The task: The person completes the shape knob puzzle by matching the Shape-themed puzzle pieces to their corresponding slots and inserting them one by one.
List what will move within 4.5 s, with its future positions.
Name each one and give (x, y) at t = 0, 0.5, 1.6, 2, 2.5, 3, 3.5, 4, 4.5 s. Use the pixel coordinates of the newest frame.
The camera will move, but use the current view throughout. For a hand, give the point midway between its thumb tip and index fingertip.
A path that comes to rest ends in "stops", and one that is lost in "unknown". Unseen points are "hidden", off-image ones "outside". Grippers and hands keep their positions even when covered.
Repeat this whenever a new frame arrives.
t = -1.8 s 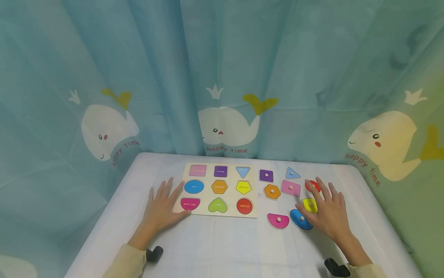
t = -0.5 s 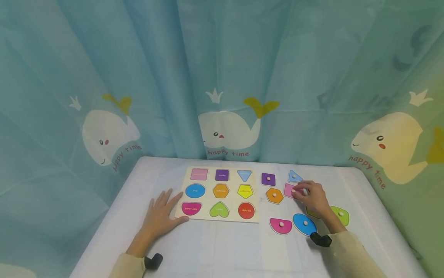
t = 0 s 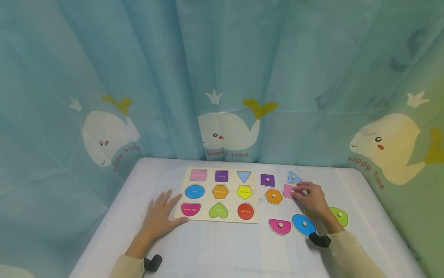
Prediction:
pink rectangle puzzle piece: (292, 192) (291, 181) (231, 168) (211, 168) (200, 174) stops
right hand: (293, 193) (291, 182) (231, 169) (211, 169) (199, 173) (197, 175) (197, 175) (198, 176) (205, 172)

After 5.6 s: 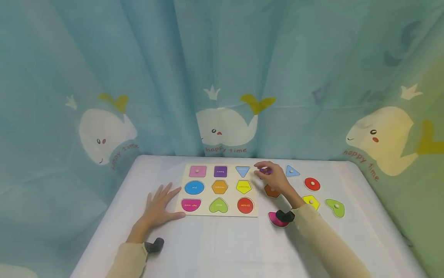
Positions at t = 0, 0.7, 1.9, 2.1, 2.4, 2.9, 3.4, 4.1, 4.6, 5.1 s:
purple square puzzle piece: (266, 171) (266, 175) (266, 174) (266, 174) (267, 173) (262, 168) (244, 166) (225, 169) (221, 172) (221, 172)
right hand: (255, 170) (267, 174) (267, 176) (267, 176) (268, 174) (262, 170) (245, 168) (226, 170) (221, 173) (220, 173)

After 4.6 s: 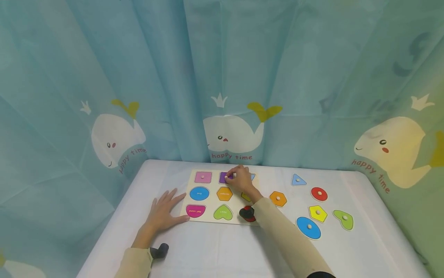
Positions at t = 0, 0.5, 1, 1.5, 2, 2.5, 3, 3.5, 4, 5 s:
light blue triangle puzzle piece: (298, 180) (298, 180) (298, 180) (298, 180) (298, 180) (298, 180) (297, 179) (297, 180) (297, 180) (285, 173)
right hand: (226, 179) (225, 179) (225, 179) (240, 171) (277, 168) (297, 173) (298, 180) (300, 181) (299, 181) (287, 175)

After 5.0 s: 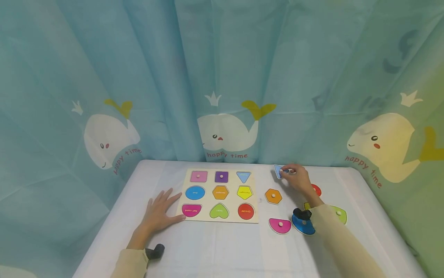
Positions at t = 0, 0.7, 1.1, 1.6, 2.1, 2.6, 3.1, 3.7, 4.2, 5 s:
light blue triangle puzzle piece: (280, 171) (251, 172) (244, 176) stops
right hand: (282, 172) (252, 173) (245, 176) (244, 178) (244, 177) (249, 172) (273, 184) (296, 207) (303, 219) (304, 223)

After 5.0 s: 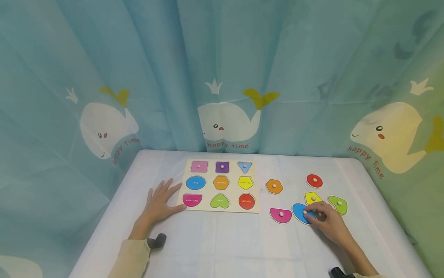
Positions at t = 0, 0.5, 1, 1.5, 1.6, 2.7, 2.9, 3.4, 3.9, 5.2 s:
blue oval puzzle piece: (304, 213) (304, 214) (304, 212) (297, 196) (294, 194) (247, 172) (236, 171) (210, 175) (197, 181) (196, 183)
right hand: (304, 214) (305, 214) (304, 213) (299, 197) (296, 195) (246, 172) (236, 170) (209, 174) (197, 181) (195, 183)

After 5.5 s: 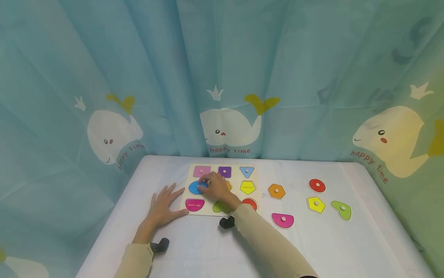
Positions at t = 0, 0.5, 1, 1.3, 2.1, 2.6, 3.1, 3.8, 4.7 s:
orange hexagon puzzle piece: (277, 192) (277, 192) (277, 192) (277, 192) (277, 191) (277, 191) (276, 191) (277, 191) (260, 180)
right hand: (198, 186) (218, 177) (254, 175) (270, 180) (277, 192) (277, 192) (276, 192) (276, 192) (260, 180)

